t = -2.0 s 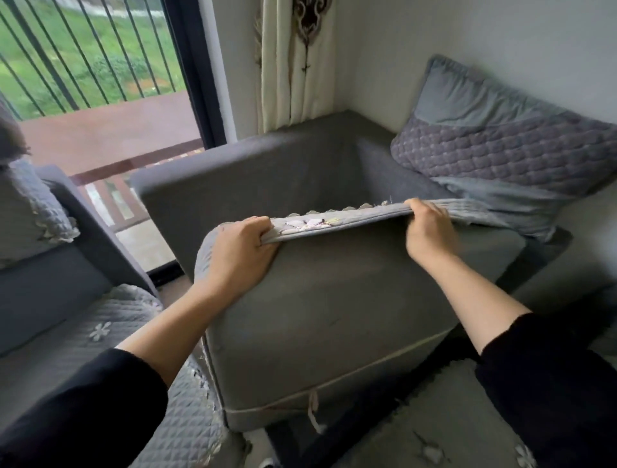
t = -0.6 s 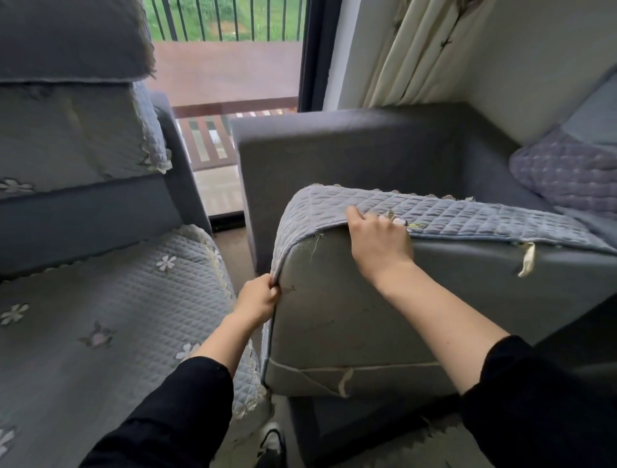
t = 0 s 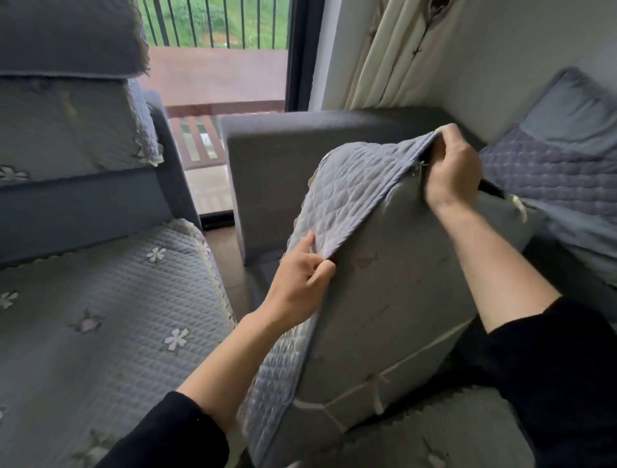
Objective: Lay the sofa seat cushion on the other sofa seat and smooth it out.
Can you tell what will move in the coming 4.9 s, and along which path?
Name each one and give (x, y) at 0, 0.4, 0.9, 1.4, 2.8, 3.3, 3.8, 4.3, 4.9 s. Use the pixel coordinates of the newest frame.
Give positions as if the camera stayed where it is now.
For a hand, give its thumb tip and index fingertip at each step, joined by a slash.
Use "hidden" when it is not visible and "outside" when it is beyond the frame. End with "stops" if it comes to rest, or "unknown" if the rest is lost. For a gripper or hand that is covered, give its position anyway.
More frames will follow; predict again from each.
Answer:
grey seat cushion with quilted floral cover and ties: (376, 294) (317, 317) (280, 314) (283, 307) (276, 298) stops
left hand: (317, 269)/(307, 288) (190, 289)/(195, 318) (139, 284)/(142, 294) (179, 254)/(178, 259) (239, 235)/(228, 222) (265, 237)/(257, 225) (290, 237)/(286, 226) (314, 244)/(308, 236) (330, 240)/(324, 231)
right hand: (443, 142)/(434, 144) (259, 195)/(259, 182) (188, 291)/(194, 264) (219, 268)/(221, 258) (290, 203)/(296, 194) (312, 208)/(318, 200) (335, 208)/(344, 199) (345, 222)/(353, 213) (340, 255)/(347, 249)

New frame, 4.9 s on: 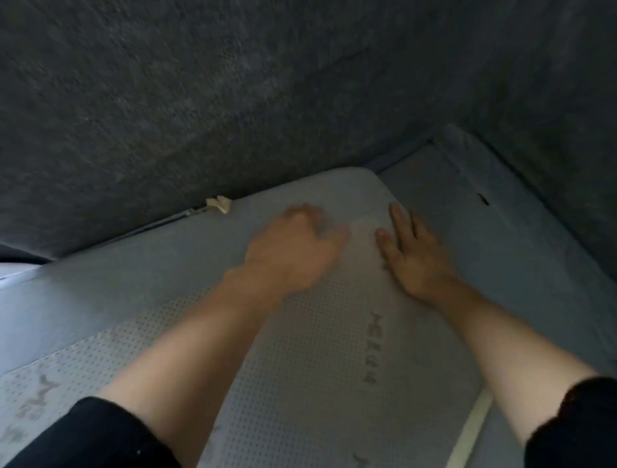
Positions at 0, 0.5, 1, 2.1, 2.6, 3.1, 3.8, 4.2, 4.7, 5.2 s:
left hand: (344, 222)/(319, 190) (350, 225)/(323, 212) (293, 359)/(256, 262) outside unknown
right hand: (379, 238)/(391, 211) (403, 297)/(415, 263) (363, 320)/(374, 282) outside/(211, 391) outside/(77, 465) outside unknown

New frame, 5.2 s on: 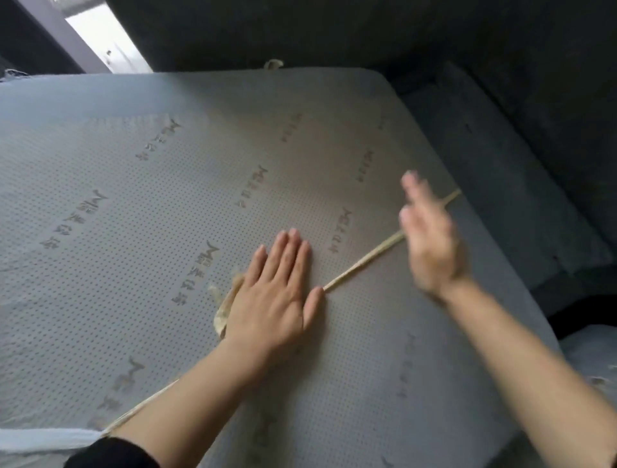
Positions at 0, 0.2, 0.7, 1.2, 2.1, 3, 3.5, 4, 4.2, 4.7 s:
left hand: (323, 273)/(300, 223) (349, 225)/(327, 174) (406, 209)/(381, 164) (427, 230)/(412, 195) (443, 323)/(424, 273) (313, 444)/(300, 376) outside/(191, 425) outside outside outside
right hand: (408, 201)/(411, 168) (440, 180)/(465, 150) (489, 160)/(516, 134) (504, 215)/(520, 192) outside (443, 311)/(451, 269) (346, 358)/(360, 293) (205, 445)/(217, 355) outside outside

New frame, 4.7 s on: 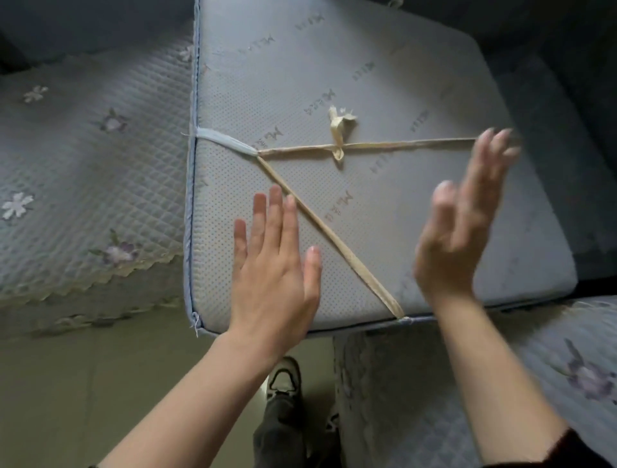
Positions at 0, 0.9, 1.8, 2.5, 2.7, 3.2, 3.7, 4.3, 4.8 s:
grey seat cushion with quilted floral cover and ties: (342, 125) (342, 125) (342, 125) (342, 125) (342, 125) (342, 125) (362, 135) (567, 143) outside
left hand: (313, 241)/(280, 183) (441, 265)/(428, 232) (520, 270)/(514, 239) (421, 278)/(412, 250) (348, 312)/(345, 280) (226, 359)/(253, 338) (246, 320)/(284, 287) unknown
right hand: (438, 190)/(467, 148) (610, 181)/outside (604, 198)/(613, 189) (465, 258)/(474, 243) (377, 298)/(385, 263) (319, 388)/(326, 371) (361, 327)/(355, 321) unknown

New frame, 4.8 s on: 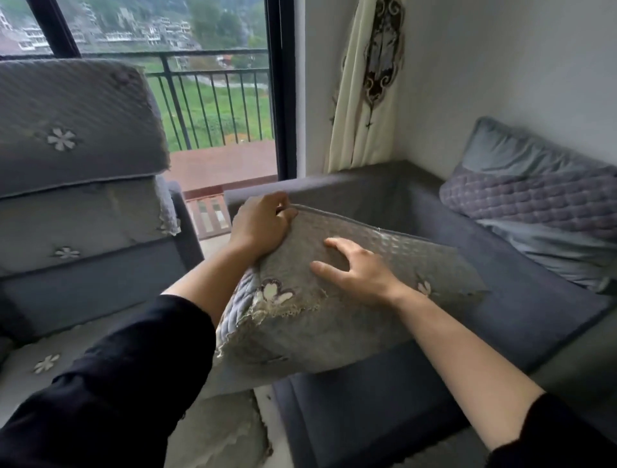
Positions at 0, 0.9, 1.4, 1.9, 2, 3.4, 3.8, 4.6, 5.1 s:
grey seat cushion with quilted floral cover and ties: (337, 294) (291, 279) (285, 280) (279, 299) (286, 304) (324, 310) (311, 307) (311, 299) (337, 348)
left hand: (293, 205)/(289, 211) (224, 201)/(207, 173) (216, 191)/(197, 172) (195, 182)/(194, 182) (210, 190)/(211, 191) (309, 251)/(300, 231) (350, 342)/(351, 322) (346, 359)/(344, 334) (339, 412)/(343, 390)
right hand: (314, 264)/(322, 239) (268, 179)/(280, 170) (275, 179)/(302, 183) (245, 171)/(273, 182) (266, 176)/(290, 189) (349, 282)/(361, 272) (400, 359)/(423, 364) (399, 390)/(399, 392) (391, 444)/(390, 450)

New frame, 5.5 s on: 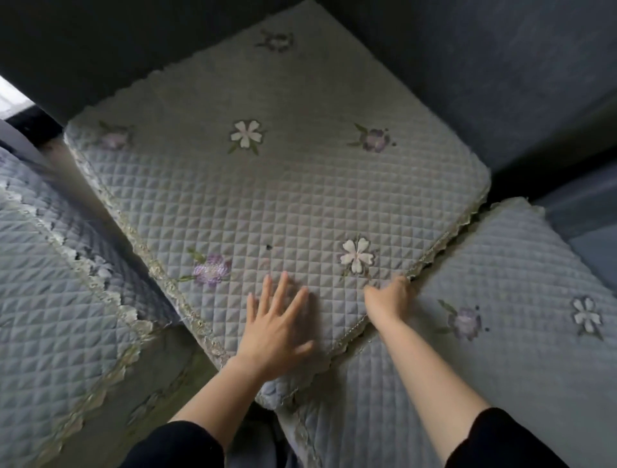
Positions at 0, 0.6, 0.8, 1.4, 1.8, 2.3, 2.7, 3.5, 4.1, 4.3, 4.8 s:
grey seat cushion with quilted floral cover and ties: (270, 174) (263, 172) (252, 167) (255, 143) stops
grey seat cushion with quilted floral cover: (501, 376) (501, 376) (501, 376) (501, 376) (501, 376) (470, 394) (460, 397) (433, 379) (363, 343) (358, 347) (368, 300)
left hand: (315, 338)/(306, 280) (306, 354)/(326, 289) (302, 369)/(321, 291) (325, 382)/(326, 370) (359, 391)/(325, 374) (354, 435)/(320, 408) (342, 429)/(324, 432) (217, 405)/(168, 406) (101, 311)/(72, 297) (214, 241)/(193, 191) (436, 155)/(446, 103)
right hand: (367, 287)/(389, 281) (360, 262)/(379, 270) (356, 257)/(371, 265) (372, 343)/(371, 314) (359, 349)/(358, 326) (367, 383)/(346, 354) (363, 388)/(355, 359) (364, 237)/(324, 226) (235, 260)/(250, 197) (298, 247)/(316, 190) (492, 161)/(490, 138)

